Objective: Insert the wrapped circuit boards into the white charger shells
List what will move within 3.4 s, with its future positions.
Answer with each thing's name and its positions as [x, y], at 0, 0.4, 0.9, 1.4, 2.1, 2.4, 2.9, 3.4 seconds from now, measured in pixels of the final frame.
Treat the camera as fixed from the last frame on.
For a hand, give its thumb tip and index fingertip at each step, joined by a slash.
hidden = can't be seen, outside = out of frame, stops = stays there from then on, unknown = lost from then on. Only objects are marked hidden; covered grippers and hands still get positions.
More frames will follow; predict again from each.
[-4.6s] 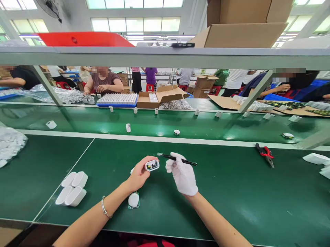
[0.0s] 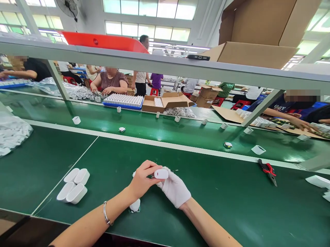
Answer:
black tweezers: hidden hidden hidden [126, 137] [177, 163] [174, 163] [170, 170] [169, 166]
white charger shell: [161, 174] [154, 140] [138, 127] stops
white charger shell: [71, 175] [71, 175] [73, 170] [71, 166] [139, 156] [142, 158] [146, 166] [149, 168]
wrapped circuit board: [122, 129] [122, 129] [122, 129] [128, 144] [170, 168] [163, 168] [156, 173] [152, 175]
left hand: [163, 176]/[163, 168] [122, 170]/[122, 156] [82, 183]/[86, 170] [83, 172]/[89, 172] [142, 160]/[139, 148] [143, 164]/[144, 152] [148, 169]/[151, 160] [153, 176]/[154, 164]
right hand: [165, 167]/[162, 169] [161, 134]/[167, 136] [119, 129]/[121, 122] [124, 142]/[123, 142] [167, 168]/[170, 165] [162, 168]/[168, 164] [157, 174]/[162, 176] [156, 172]/[164, 171]

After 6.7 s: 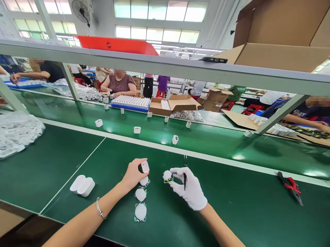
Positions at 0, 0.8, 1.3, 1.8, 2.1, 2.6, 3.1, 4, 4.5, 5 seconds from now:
black tweezers: [185, 174] [173, 175] [172, 176] [172, 179] [178, 180] [175, 179] [172, 182] [183, 175] [175, 179] [174, 180]
white charger shell: [145, 167] [148, 173] [148, 173] [150, 175] [152, 174] [151, 174] [151, 174] [157, 180] stops
wrapped circuit board: [168, 176] [155, 173] [155, 174] [158, 175] [160, 177] [158, 176] [157, 177] [153, 182] stops
left hand: [146, 172]/[148, 160] [146, 177]/[157, 161] [145, 177]/[158, 162] [146, 178]/[158, 164] [146, 178]/[158, 163] [146, 179]/[159, 164] [146, 179]/[160, 164] [151, 188]/[161, 167] [154, 189]/[155, 157] [154, 189]/[153, 156]
right hand: [171, 181]/[176, 176] [159, 180]/[164, 178] [160, 180]/[160, 178] [161, 181]/[161, 179] [162, 185]/[165, 184] [160, 185]/[162, 182] [158, 184]/[155, 181] [194, 168]/[173, 164] [168, 173]/[166, 177] [164, 173]/[163, 181]

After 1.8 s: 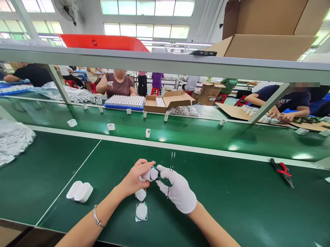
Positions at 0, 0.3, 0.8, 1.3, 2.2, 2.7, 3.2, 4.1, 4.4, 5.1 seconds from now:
black tweezers: [170, 176] [176, 177] [173, 176] [171, 179] [180, 171] [173, 176] [172, 177] [179, 137] [162, 152] [167, 177]
white charger shell: [147, 174] [148, 173] [148, 175] [147, 174] [152, 180] [153, 183] [151, 182] [172, 139] [164, 138] [164, 138]
white charger shell: [84, 193] [84, 193] [84, 193] [84, 193] [84, 193] [84, 193] [84, 193] [84, 193] [100, 180] [147, 156]
white charger shell: [74, 190] [74, 190] [74, 190] [74, 190] [74, 190] [74, 190] [74, 190] [90, 179] [95, 175] [141, 151]
wrapped circuit board: [155, 174] [156, 176] [155, 176] [154, 176] [150, 181] [152, 184] [150, 184] hidden hidden hidden
wrapped circuit board: [143, 180] [143, 180] [143, 180] [143, 180] [143, 180] [143, 180] [143, 180] [143, 180] [143, 180] [159, 180]
left hand: [145, 177]/[156, 162] [145, 178]/[156, 162] [145, 178]/[157, 162] [145, 178]/[157, 163] [150, 187]/[159, 165] [153, 188]/[152, 155] [154, 187]/[150, 154] [94, 186]/[83, 179] [101, 180]/[99, 172] [144, 163]/[147, 158]
right hand: [160, 179]/[159, 177] [161, 183]/[163, 182] [159, 183]/[160, 180] [157, 182]/[154, 179] [191, 163]/[171, 161] [165, 170]/[164, 175] [162, 171]/[162, 179] [174, 136]/[176, 138] [155, 153]/[159, 153] [162, 185]/[164, 180]

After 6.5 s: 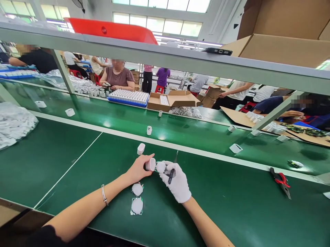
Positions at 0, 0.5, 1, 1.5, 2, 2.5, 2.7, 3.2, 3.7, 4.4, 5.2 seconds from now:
black tweezers: [172, 171] [167, 172] [169, 171] [172, 170] [188, 165] [176, 169] [176, 169] [177, 172] [177, 172] [176, 173] [179, 174]
white charger shell: [151, 165] [152, 167] [153, 168] [156, 172] [156, 171] [155, 176] [155, 177] [154, 174] [154, 174] [155, 175] [155, 177]
wrapped circuit board: [161, 167] [158, 169] [159, 170] [159, 172] [156, 172] [154, 176] [154, 177] [154, 174] [154, 174] [154, 175] [154, 177]
left hand: [150, 170]/[155, 154] [149, 172]/[160, 158] [149, 171]/[160, 162] [154, 176]/[163, 166] [154, 178]/[163, 164] [156, 179]/[164, 173] [160, 180]/[164, 175] [162, 180]/[164, 172] stops
right hand: [161, 173]/[167, 171] [160, 174]/[159, 176] [161, 172]/[159, 177] [162, 170]/[167, 171] [192, 161]/[179, 157] [174, 164]/[167, 166] [170, 165]/[167, 166] [170, 165]/[166, 166] [170, 166]/[167, 166] [168, 166]/[164, 168] [173, 168]/[169, 171]

